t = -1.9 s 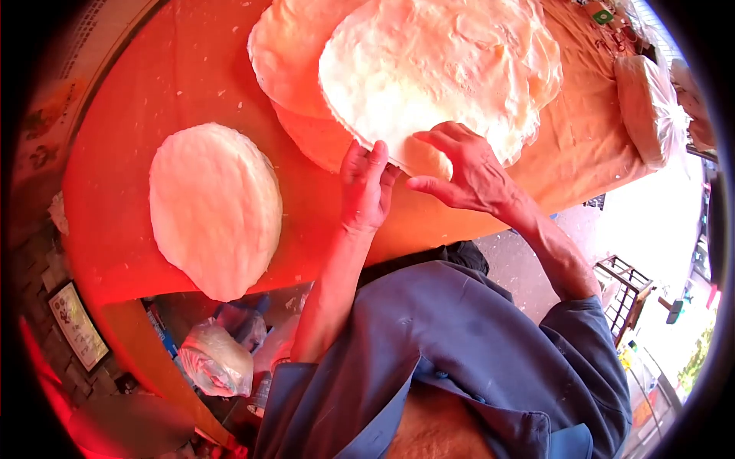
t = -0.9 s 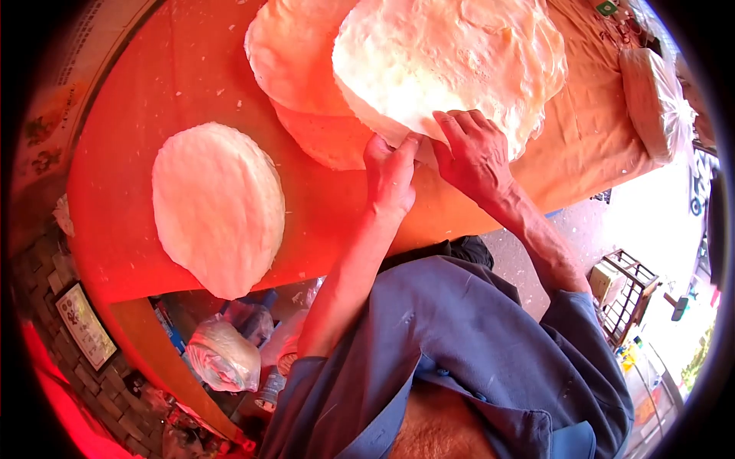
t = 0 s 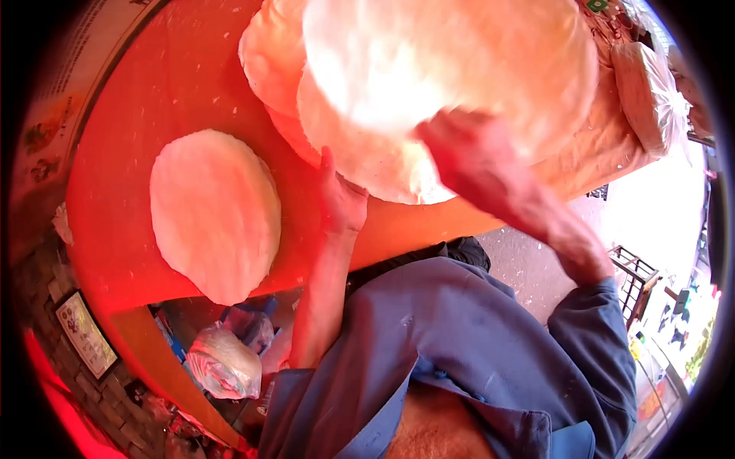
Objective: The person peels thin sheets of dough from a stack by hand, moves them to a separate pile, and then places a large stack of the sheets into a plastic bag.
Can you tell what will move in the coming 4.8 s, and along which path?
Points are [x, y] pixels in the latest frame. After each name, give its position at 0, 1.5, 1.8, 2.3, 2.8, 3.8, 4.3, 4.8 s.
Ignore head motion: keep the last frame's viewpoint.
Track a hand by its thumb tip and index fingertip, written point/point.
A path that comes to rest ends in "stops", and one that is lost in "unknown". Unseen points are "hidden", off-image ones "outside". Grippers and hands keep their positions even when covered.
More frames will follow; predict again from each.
stack of thin round dough sheets: [436, 75] [333, 49] [319, 51] [297, 60] [339, 75] [358, 91] [380, 109] [359, 105]
left hand: [329, 146]/[350, 129] [310, 118]/[313, 111] [312, 104]/[315, 92] [308, 90]/[303, 74] [290, 156]/[313, 131] [375, 153]/[376, 145] [350, 173]/[361, 171] [328, 188]/[351, 173]
right hand: [446, 149]/[439, 138] [409, 64]/[385, 57] [378, 68]/[357, 64] outside [409, 92]/[386, 88] [422, 99]/[428, 89] [465, 39]/[473, 44] [388, 192]/[380, 171]

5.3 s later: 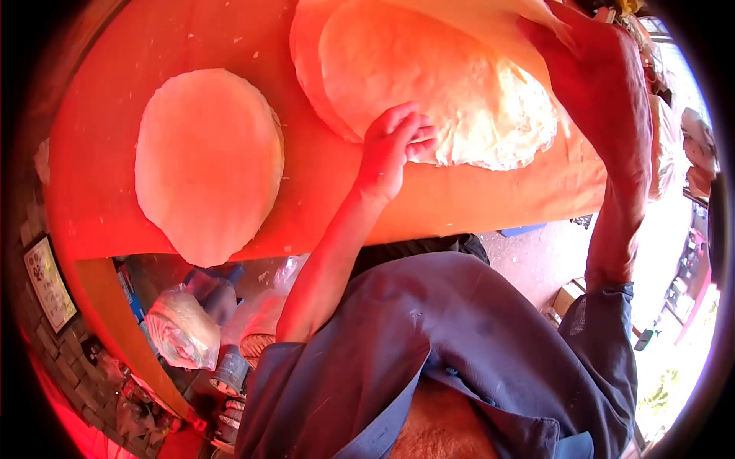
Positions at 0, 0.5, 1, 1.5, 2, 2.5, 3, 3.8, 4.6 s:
stack of thin round dough sheets: [431, 80] [452, 73] [441, 74] [446, 63] [487, 41] [504, 43] [502, 41] [507, 51] [509, 54]
left hand: [406, 113]/[414, 108] [368, 152]/[365, 147] [406, 156]/[413, 153] [413, 132]/[424, 132] [450, 108]/[448, 102] [456, 96]/[452, 95] [465, 83]/[465, 81] [447, 101]/[443, 96] [459, 67]/[461, 62]
right hand: [531, 34]/[538, 36] [556, 49]/[557, 37] [471, 141]/[459, 132] [468, 125]/[465, 117] [531, 47]/[533, 47] [537, 69]/[530, 63] [509, 89]/[501, 77] [578, 51]/[577, 42] [528, 88]/[522, 80]

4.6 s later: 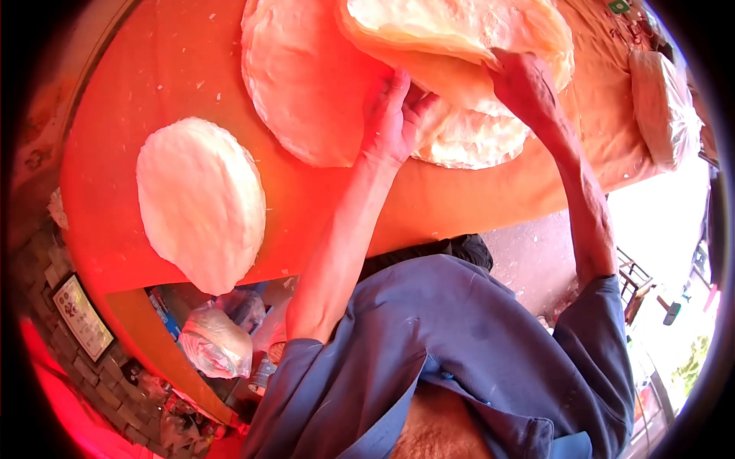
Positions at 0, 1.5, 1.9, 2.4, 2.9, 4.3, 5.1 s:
stack of thin round dough sheets: [457, 40] [398, 100] [391, 94] [372, 112] [259, 224] [374, 120] [246, 152]
left hand: [402, 71]/[408, 62] [331, 156]/[334, 144] [311, 175]/[342, 157] [303, 186]/[341, 163] [260, 168]/[295, 133] [308, 181]/[302, 157] [173, 233]/[176, 213]

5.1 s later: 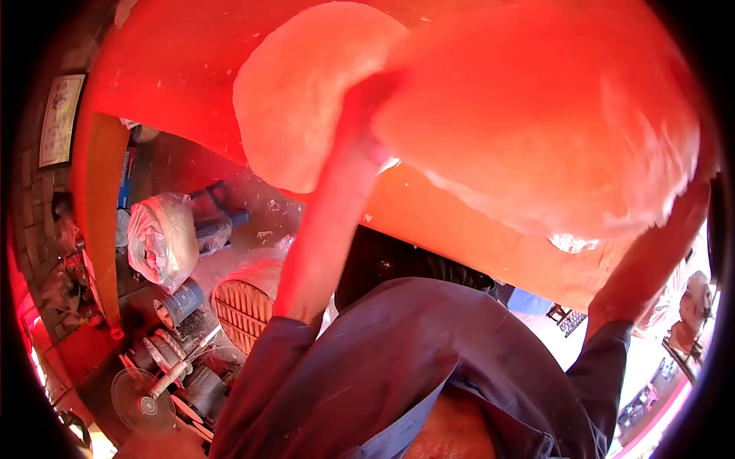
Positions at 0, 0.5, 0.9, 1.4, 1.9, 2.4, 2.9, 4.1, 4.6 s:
stack of thin round dough sheets: [534, 120] [324, 98] [330, 103] [337, 91] stops
stack of wrinkled dough sheets: [535, 123] [535, 123] [535, 123] [535, 123] [535, 123] [539, 119] [569, 134] [573, 131] [571, 105]
left hand: [383, 87]/[397, 78] [234, 139]/[226, 133] [245, 130]/[252, 123] [236, 143]/[246, 130] [243, 189]/[255, 177] [428, 208]/[434, 205] [509, 161]/[533, 171] [548, 141]/[555, 144] [533, 126]/[533, 128]
right hand: [668, 126]/[663, 102] [409, 84]/[426, 64] [415, 76]/[408, 62] [516, 97]/[523, 91] [595, 164]/[594, 173] [600, 138]/[604, 154] [653, 167]/[647, 163] [570, 186]/[574, 171] [603, 142]/[598, 136]

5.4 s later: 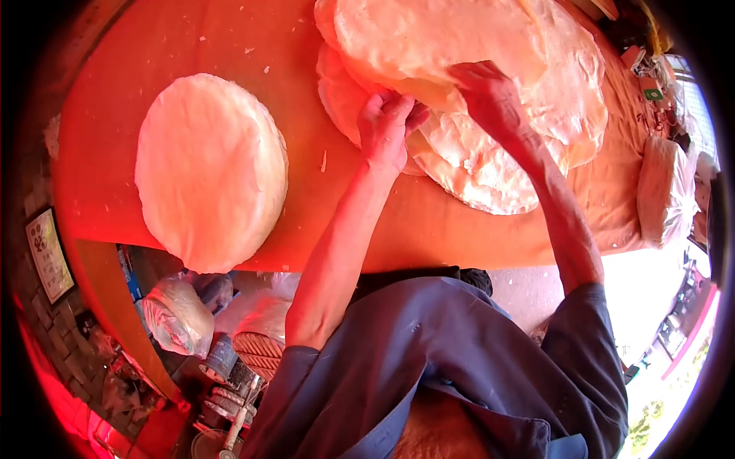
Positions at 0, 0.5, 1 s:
stack of wrinkled dough sheets: [436, 34] [437, 37] [444, 54]
left hand: [409, 94]/[406, 92] [411, 79]/[410, 71] [439, 99]/[455, 93]
right hand: [466, 85]/[451, 71] [444, 101]/[447, 69] [512, 75]/[510, 62]

